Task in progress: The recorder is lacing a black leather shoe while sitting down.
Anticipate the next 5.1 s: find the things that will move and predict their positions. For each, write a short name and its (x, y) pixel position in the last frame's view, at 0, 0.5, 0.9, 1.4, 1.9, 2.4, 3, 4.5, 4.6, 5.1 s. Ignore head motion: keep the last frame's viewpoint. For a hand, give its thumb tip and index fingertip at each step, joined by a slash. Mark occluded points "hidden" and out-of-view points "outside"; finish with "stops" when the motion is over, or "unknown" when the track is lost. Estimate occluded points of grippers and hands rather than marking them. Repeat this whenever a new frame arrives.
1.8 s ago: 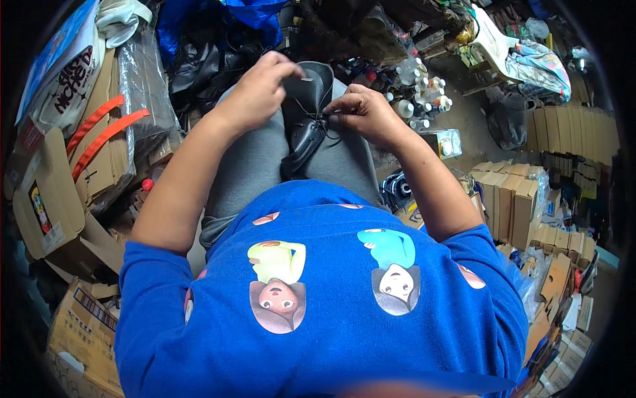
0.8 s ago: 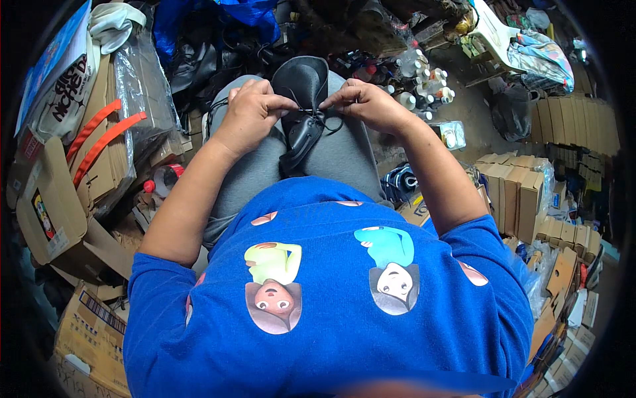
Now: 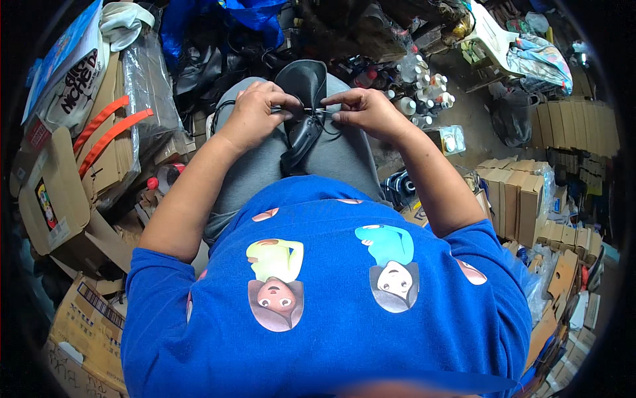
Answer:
black shoelace: (313, 112) (315, 112) (312, 113) (312, 114) (315, 113) (317, 113) (314, 111) (288, 109) (295, 113) (315, 108)
left hand: (286, 115)/(294, 107) (301, 109)/(293, 104) (290, 119)/(295, 104) (301, 118)/(299, 108) (288, 111)/(288, 107) (279, 121)/(272, 109) (283, 113)/(282, 109) (231, 117)/(230, 112) (251, 93)/(249, 92) (117, 98)/(119, 86)
right hand: (336, 120)/(324, 105) (331, 117)/(321, 104) (328, 119)/(317, 105) (316, 110)/(318, 105) (331, 117)/(334, 111) (353, 84)/(355, 78) (340, 108)/(339, 108) (310, 109)/(307, 94) (314, 75)/(301, 73) (428, 120)/(424, 114)

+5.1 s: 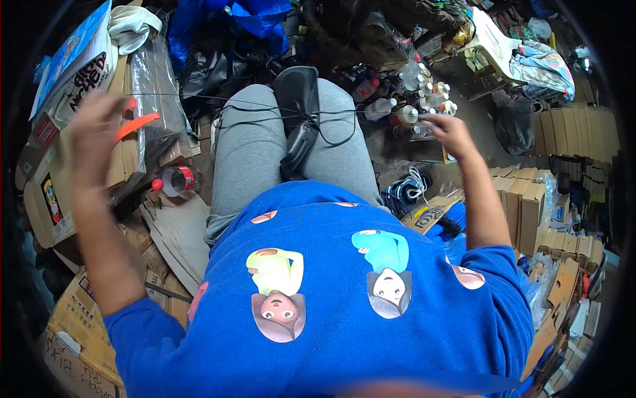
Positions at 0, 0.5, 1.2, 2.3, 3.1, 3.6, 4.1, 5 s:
left hand: (117, 109)/(119, 97) (219, 121)/(230, 93) (72, 162)/(74, 169) (303, 115)/(306, 106) (296, 121)/(315, 112) (297, 109)/(308, 94) (262, 138)/(261, 119) (198, 76)/(195, 99)
right hand: (425, 125)/(422, 118) (388, 130)/(387, 107) (425, 115)/(429, 121) (324, 118)/(317, 113) (330, 128)/(319, 122) (323, 119)/(318, 115) (327, 110)/(328, 109) (372, 86)/(374, 113)

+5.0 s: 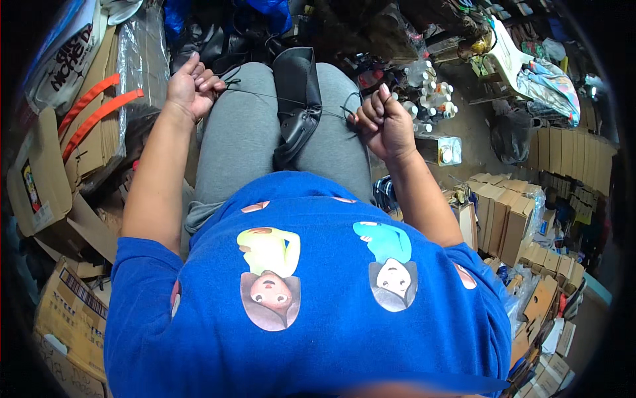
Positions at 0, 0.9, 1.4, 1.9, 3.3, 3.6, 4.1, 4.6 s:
black leather shoe: (298, 106) (309, 110) (311, 122) (312, 115) (311, 113) stops
black shoelace: (309, 107) (320, 120) (326, 120) (330, 118) (324, 116) (326, 115) (322, 113) (319, 110)
left hand: (198, 46)/(192, 71) (305, 155)/(299, 132) (325, 104)/(330, 74) (318, 94)/(330, 72) (310, 106)/(333, 88) (311, 105)/(335, 88) (309, 103)/(334, 73) (215, 84)/(234, 71)
right hand: (386, 83)/(383, 111) (327, 106)/(339, 83) (330, 127)/(336, 124) (349, 126)/(344, 117) (342, 124)/(335, 115) (347, 120)/(335, 108) (333, 116)/(326, 106) (344, 131)/(329, 112)

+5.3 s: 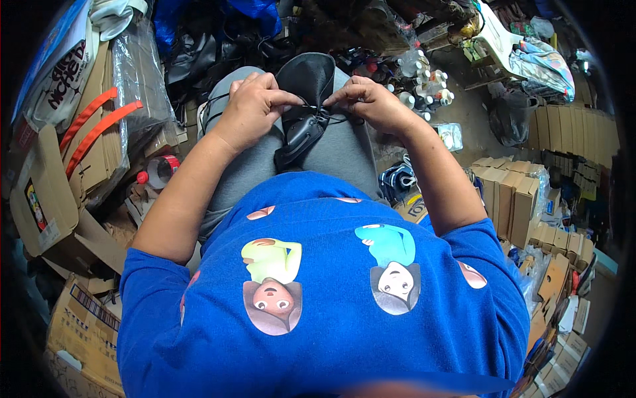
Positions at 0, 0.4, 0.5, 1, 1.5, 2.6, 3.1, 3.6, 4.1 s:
left hand: (284, 110)/(296, 105) (292, 106)/(301, 103) (294, 104)/(303, 100) (295, 118)/(298, 112) (295, 105)/(304, 103) (287, 102)/(284, 98) (295, 105)/(297, 101) (298, 106)/(301, 102) (291, 106)/(295, 101)
right hand: (342, 109)/(326, 104) (340, 110)/(326, 104) (339, 110)/(325, 104) (340, 115)/(325, 105) (335, 112)/(323, 99) (331, 101)/(336, 101) (356, 113)/(354, 117) (374, 80)/(372, 88) (335, 107)/(334, 105)

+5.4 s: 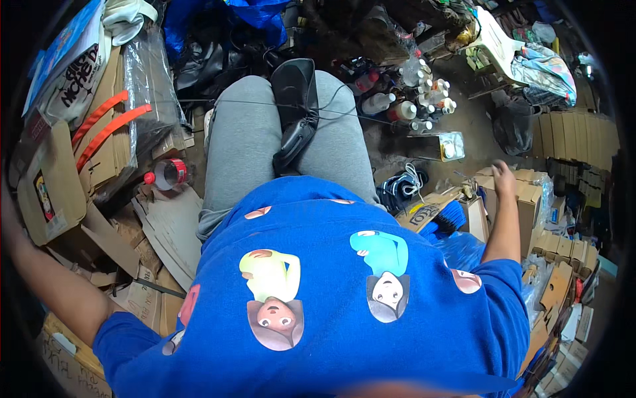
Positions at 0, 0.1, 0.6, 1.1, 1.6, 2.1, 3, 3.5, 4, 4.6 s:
right hand: (477, 159)/(479, 149) (475, 167)/(479, 155) (351, 123)/(352, 132) (423, 120)/(420, 113) (332, 103)/(324, 97) (333, 106)/(326, 99) (328, 119)/(320, 113) (323, 114)/(322, 115) (321, 90)/(321, 97) (372, 59)/(363, 74)

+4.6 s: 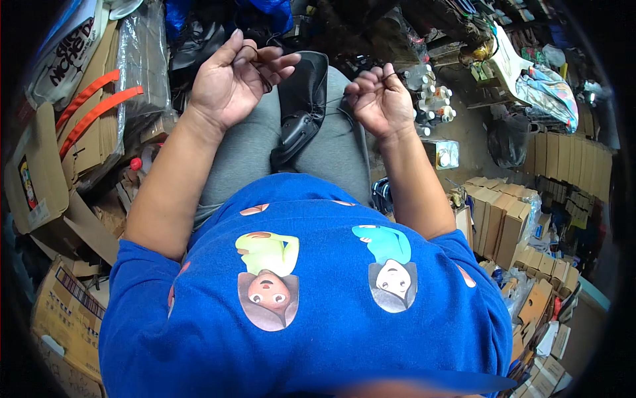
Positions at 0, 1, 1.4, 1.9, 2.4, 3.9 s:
black leather shoe: (301, 109) (322, 106) (312, 113) (310, 115) (309, 107) (304, 117)
black shoelace: (318, 109) (320, 134) (320, 134) (320, 134) (320, 134) (319, 123)
left hand: (239, 28)/(242, 56) (297, 144)/(307, 116) (270, 116)/(289, 107) (290, 148)/(289, 128) (304, 148)/(289, 134) (314, 101)/(331, 82)
right hand: (391, 62)/(381, 76) (328, 88)/(342, 81) (335, 100)/(348, 105) (325, 100)/(341, 107) (317, 94)/(330, 76) (347, 122)/(336, 113)

